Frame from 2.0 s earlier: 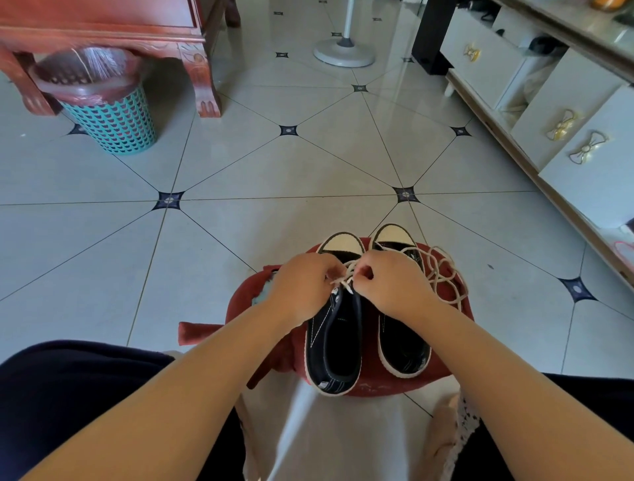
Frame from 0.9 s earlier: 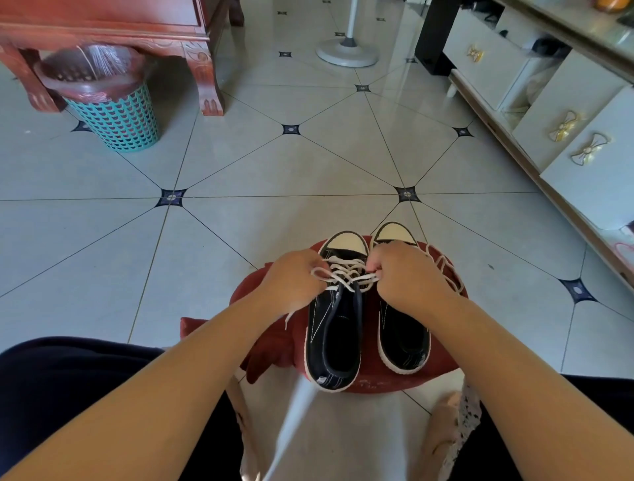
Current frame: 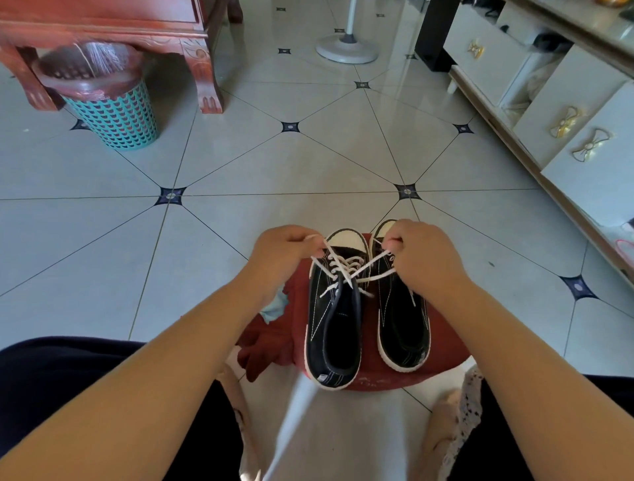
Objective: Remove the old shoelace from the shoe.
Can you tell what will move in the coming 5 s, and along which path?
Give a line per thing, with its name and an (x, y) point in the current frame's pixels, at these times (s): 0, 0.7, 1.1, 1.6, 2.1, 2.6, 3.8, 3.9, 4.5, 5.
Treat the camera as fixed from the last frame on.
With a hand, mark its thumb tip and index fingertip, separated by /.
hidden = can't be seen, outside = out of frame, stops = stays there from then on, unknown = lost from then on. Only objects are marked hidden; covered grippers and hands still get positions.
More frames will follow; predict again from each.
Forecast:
left hand: (326, 242)/(328, 244) (335, 254)/(336, 261) (332, 244)/(332, 249) (331, 258)/(326, 270) (334, 266)/(337, 266) (320, 258)/(328, 260) (300, 248)/(305, 254) (284, 251)/(294, 255) (304, 254)/(303, 259) (287, 249)/(296, 252)
right hand: (402, 240)/(388, 248) (368, 245)/(369, 255) (378, 249)/(382, 263) (356, 277)/(381, 300) (353, 262)/(352, 265) (361, 258)/(361, 259) (380, 249)/(370, 256) (385, 242)/(373, 249) (403, 239)/(393, 250) (409, 228)/(400, 232)

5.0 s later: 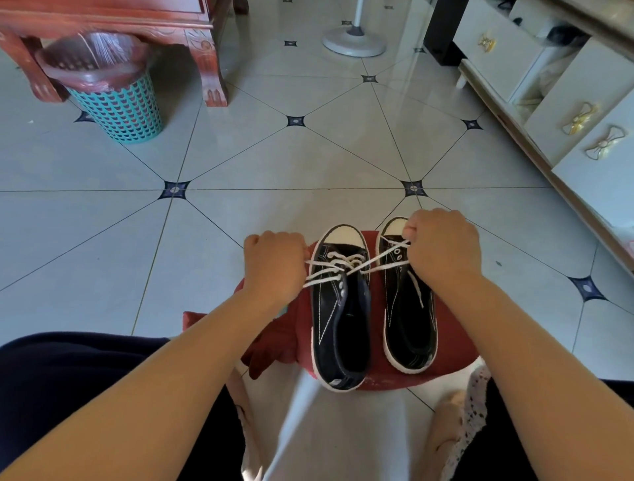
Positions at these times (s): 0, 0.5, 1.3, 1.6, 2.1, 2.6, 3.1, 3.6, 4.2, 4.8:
off-white shoelace: (345, 267) (344, 265) (352, 263) (355, 267) (334, 260) (334, 261) (337, 259) (336, 257) (343, 257) (345, 257)
left hand: (292, 246)/(301, 249) (299, 262)/(306, 265) (333, 269)/(332, 253) (327, 259)/(336, 259) (302, 248)/(308, 254) (332, 258)/(340, 259) (306, 240)/(310, 252) (277, 237)/(290, 240) (318, 246)/(319, 239) (324, 251)/(327, 237)
right hand: (419, 227)/(409, 231) (389, 237)/(379, 245) (411, 207)/(397, 217) (374, 253)/(361, 248) (372, 253)/(359, 256) (352, 257)/(332, 242) (378, 254)/(361, 248) (385, 238)/(377, 247) (386, 229)/(375, 221) (370, 244)/(361, 235)

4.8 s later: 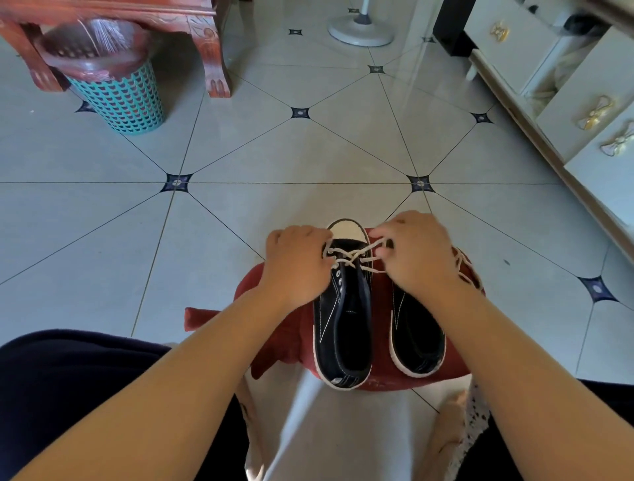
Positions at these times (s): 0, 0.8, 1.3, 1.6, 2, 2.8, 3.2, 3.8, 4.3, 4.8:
left hand: (330, 249)/(333, 235) (320, 253)/(326, 260) (357, 266)/(335, 260) (334, 263)/(323, 264) (330, 238)/(333, 224) (344, 244)/(344, 241) (327, 237)/(327, 231) (348, 239)/(349, 238) (358, 239)/(346, 240) (326, 231)/(315, 242)
right hand: (378, 243)/(368, 233) (386, 227)/(375, 230) (371, 240)/(370, 243) (387, 229)/(384, 234) (374, 236)/(368, 240) (363, 247)/(350, 246) (380, 243)/(369, 234) (365, 242)/(358, 251) (366, 235)/(355, 231) (431, 223)/(413, 214)

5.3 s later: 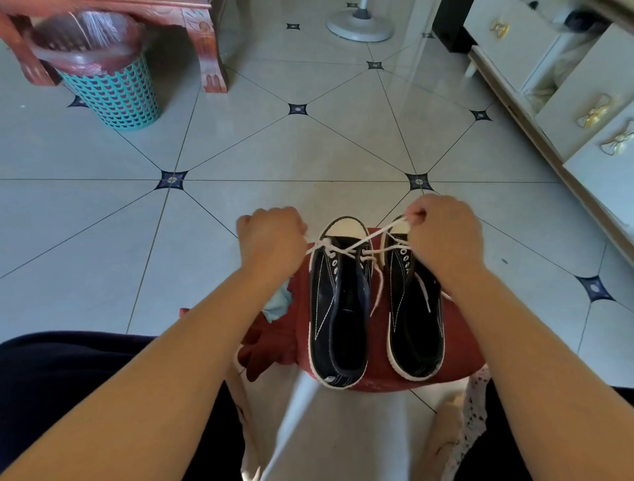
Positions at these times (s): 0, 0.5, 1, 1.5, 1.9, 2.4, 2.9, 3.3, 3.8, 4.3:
off-white shoelace: (349, 249) (363, 234) (339, 230) (330, 229) (325, 250) (330, 246) (330, 250) (328, 250) (373, 207) (324, 185)
left hand: (292, 218)/(298, 221) (333, 242)/(334, 251) (333, 246)/(335, 246) (323, 217)/(334, 224) (312, 232)/(314, 234) (312, 231)/(310, 244) (331, 258)/(329, 234) (325, 255)/(329, 236) (339, 249)/(338, 226) (317, 187)/(333, 198)
right hand: (425, 215)/(403, 219) (363, 246)/(358, 262) (403, 202)/(386, 209) (380, 232)/(380, 239) (346, 236)/(343, 229) (339, 251)/(337, 224) (341, 241)/(339, 237) (337, 243)/(332, 246) (394, 163)/(399, 158) (346, 265)/(354, 254)

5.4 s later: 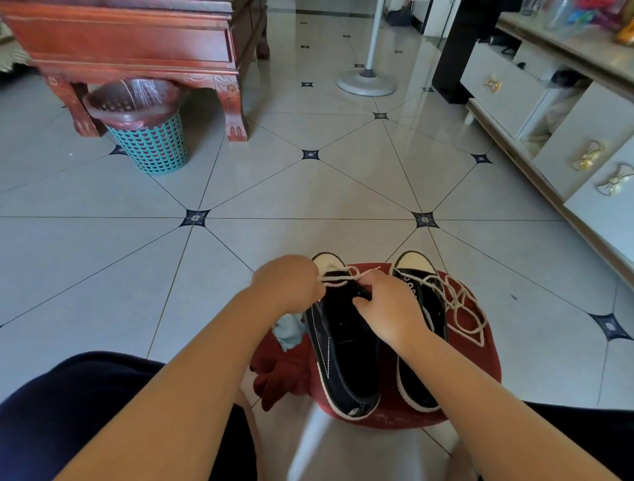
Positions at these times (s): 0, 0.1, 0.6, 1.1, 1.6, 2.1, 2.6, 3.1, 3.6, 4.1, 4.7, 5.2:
black canvas sneaker: (344, 338) (342, 338) (347, 339) (345, 342) (341, 343) (358, 342) (353, 345) (331, 350) (331, 336) stops
off-white shoelace: (334, 278) (318, 282) (316, 259) (318, 261) (336, 272) (332, 280) (330, 276) (348, 269) (442, 268) (459, 301) (463, 298) (504, 195)
off-white shoelace: (459, 305) (459, 305) (459, 305) (459, 305) (459, 305) (459, 305) (459, 305) (459, 305) (459, 305) (471, 315) (469, 301) (522, 199)
left hand: (320, 276)/(306, 286) (329, 257)/(320, 271) (332, 233)/(327, 238) (337, 237)/(324, 245) (350, 246)/(350, 263) (336, 261)/(342, 269) (351, 292)/(332, 276) (349, 267)/(350, 264) (445, 287)/(448, 294) (412, 264)/(424, 260) (404, 280)/(402, 254) (341, 247)/(348, 258)
right hand: (354, 291)/(357, 274) (358, 290)/(361, 275) (372, 291)/(375, 285) (372, 289)/(373, 287) (336, 289)/(332, 285) (370, 259)/(361, 275) (348, 268)/(345, 273) (375, 264)/(357, 260) (427, 259)/(419, 256) (470, 294)/(468, 282) (470, 283)/(474, 287) (507, 195)/(497, 196)

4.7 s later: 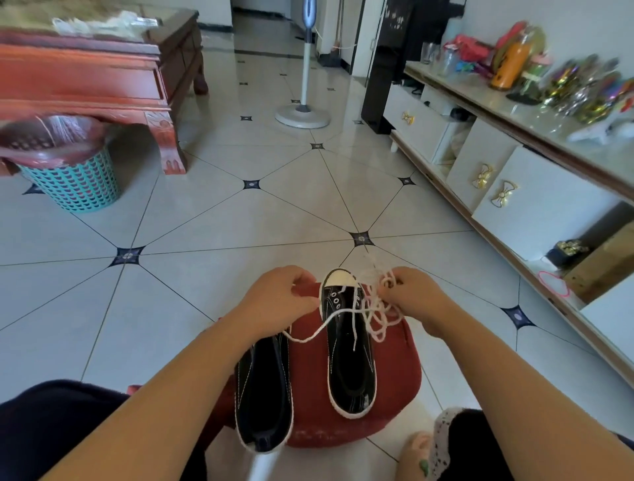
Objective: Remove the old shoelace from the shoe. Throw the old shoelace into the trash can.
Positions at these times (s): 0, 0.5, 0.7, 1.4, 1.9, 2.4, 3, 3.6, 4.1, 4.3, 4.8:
off-white shoelace: (369, 305) (375, 216) (338, 231) (216, 126) outside hidden outside outside outside outside hidden
off-white shoelace: (377, 307) (384, 217) (339, 234) (216, 116) hidden hidden outside outside outside outside hidden
left hand: (319, 295)/(319, 272) (257, 272)/(263, 281) (260, 222)/(268, 223) (202, 130)/(199, 111) unknown
right hand: (381, 291)/(383, 295) (384, 215)/(376, 217) (339, 229)/(334, 229) (215, 148)/(221, 144) outside unknown

